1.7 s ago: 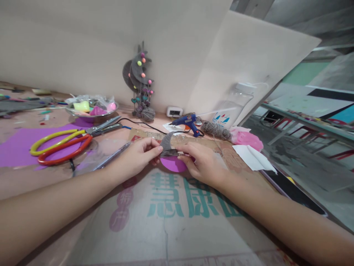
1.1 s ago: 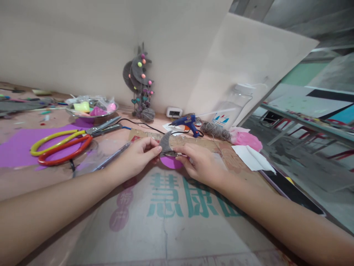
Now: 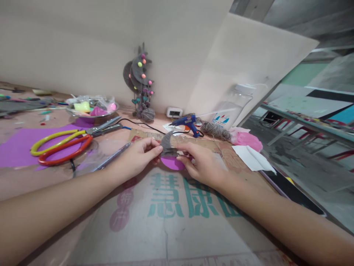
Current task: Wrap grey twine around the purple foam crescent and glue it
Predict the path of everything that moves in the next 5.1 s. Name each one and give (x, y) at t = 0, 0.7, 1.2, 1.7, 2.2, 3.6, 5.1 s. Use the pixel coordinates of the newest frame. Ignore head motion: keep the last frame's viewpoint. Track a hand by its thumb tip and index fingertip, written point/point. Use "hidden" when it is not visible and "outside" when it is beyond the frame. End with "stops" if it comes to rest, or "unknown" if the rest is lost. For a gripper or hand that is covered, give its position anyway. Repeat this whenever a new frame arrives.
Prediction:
small metal thread snips: (179, 154) (181, 170) (182, 170) (181, 171) (178, 151) (177, 154) (176, 155)
right hand: (181, 156)/(177, 147) (178, 157)/(180, 161) (178, 157)/(180, 162) (177, 158)/(179, 160) (181, 153)/(176, 147) (179, 155)/(175, 151) (178, 157)/(173, 151)

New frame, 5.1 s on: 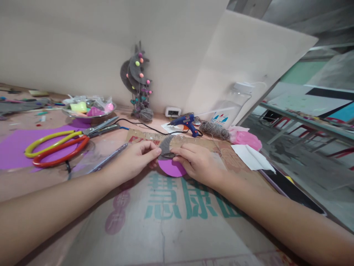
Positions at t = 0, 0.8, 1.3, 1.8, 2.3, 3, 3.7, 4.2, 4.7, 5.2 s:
small metal thread snips: (174, 155) (176, 152) (177, 150) (184, 165) (182, 170) (190, 138) (174, 152) stops
right hand: (176, 157)/(171, 151) (178, 154)/(173, 150) (178, 153)/(174, 148) (174, 160)/(175, 157) (175, 159)/(175, 163) (185, 145)/(181, 138) (176, 152)/(173, 148) stops

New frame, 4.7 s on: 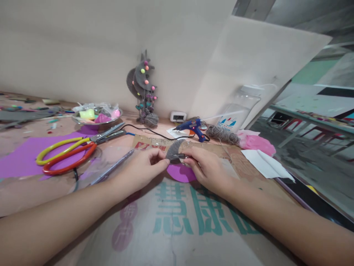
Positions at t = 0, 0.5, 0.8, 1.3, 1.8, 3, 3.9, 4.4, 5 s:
small metal thread snips: (183, 157) (183, 158) (189, 161) (186, 172) (189, 165) (183, 161) (184, 160) (187, 160) (183, 162)
right hand: (186, 159)/(181, 154) (185, 160)/(180, 154) (185, 164)/(181, 156) (192, 169)/(182, 168) (187, 165)/(183, 160) (184, 164)/(183, 157) (185, 164)/(184, 157) (187, 164)/(181, 154) (187, 163)/(182, 158)

